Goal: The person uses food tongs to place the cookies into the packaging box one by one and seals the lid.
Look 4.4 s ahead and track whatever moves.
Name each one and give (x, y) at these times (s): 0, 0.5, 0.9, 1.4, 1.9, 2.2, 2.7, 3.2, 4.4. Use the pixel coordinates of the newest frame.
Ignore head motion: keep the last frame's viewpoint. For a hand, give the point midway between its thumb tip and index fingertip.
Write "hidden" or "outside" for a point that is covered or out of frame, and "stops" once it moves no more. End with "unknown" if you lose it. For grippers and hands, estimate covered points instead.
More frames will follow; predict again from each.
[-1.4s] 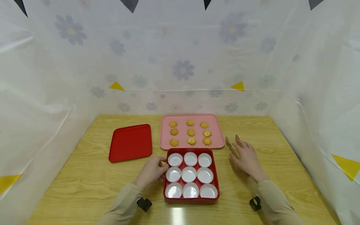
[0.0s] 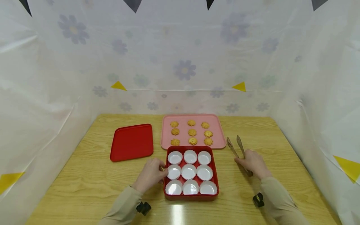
food tongs: (241, 154) (241, 154) (241, 152) (241, 148) (232, 146) (226, 146) (221, 145) stops
right hand: (242, 161) (243, 160) (245, 159) (246, 155) (236, 152) (230, 152) (226, 151) (223, 151) (223, 149)

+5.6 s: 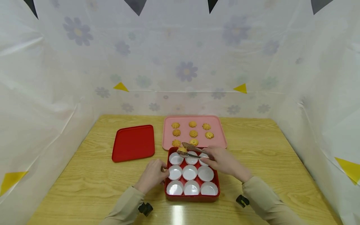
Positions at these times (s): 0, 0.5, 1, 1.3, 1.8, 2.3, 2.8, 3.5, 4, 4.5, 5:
food tongs: (195, 153) (189, 157) (188, 157) (187, 157) (189, 156) (203, 146) (220, 137) (219, 137) (217, 137) stops
golden cookie: (182, 150) (178, 156) (176, 157) (178, 158) (178, 161) stops
right hand: (203, 159) (195, 161) (194, 162) (193, 161) (197, 162) (210, 153) (224, 141) (223, 142) (220, 142) stops

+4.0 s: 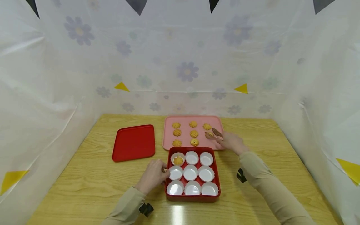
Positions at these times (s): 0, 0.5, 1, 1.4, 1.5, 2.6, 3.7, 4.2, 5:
food tongs: (218, 137) (217, 137) (216, 137) (216, 137) (216, 137) (220, 138) (207, 154) (204, 157) (202, 157)
golden swirl cookie: (210, 135) (210, 135) (210, 135) (210, 134) (210, 134) (212, 133) (194, 153) (192, 157) (191, 157)
right hand: (220, 142) (219, 142) (220, 142) (220, 141) (220, 141) (226, 144) (215, 158) (211, 159) (210, 160)

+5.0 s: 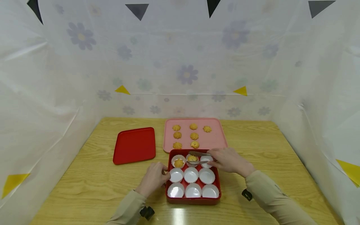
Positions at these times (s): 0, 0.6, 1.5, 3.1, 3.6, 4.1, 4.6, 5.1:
food tongs: (202, 159) (205, 156) (219, 139) (213, 131) stops
right hand: (211, 162) (212, 159) (224, 145) (217, 135) unknown

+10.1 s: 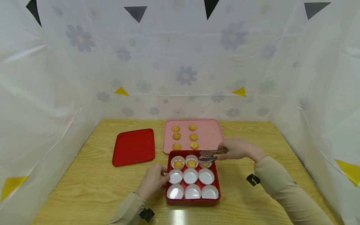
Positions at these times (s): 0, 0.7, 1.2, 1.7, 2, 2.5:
food tongs: (214, 156) (213, 141) (206, 142) (203, 142) stops
right hand: (221, 158) (217, 145) (211, 144) (209, 144) stops

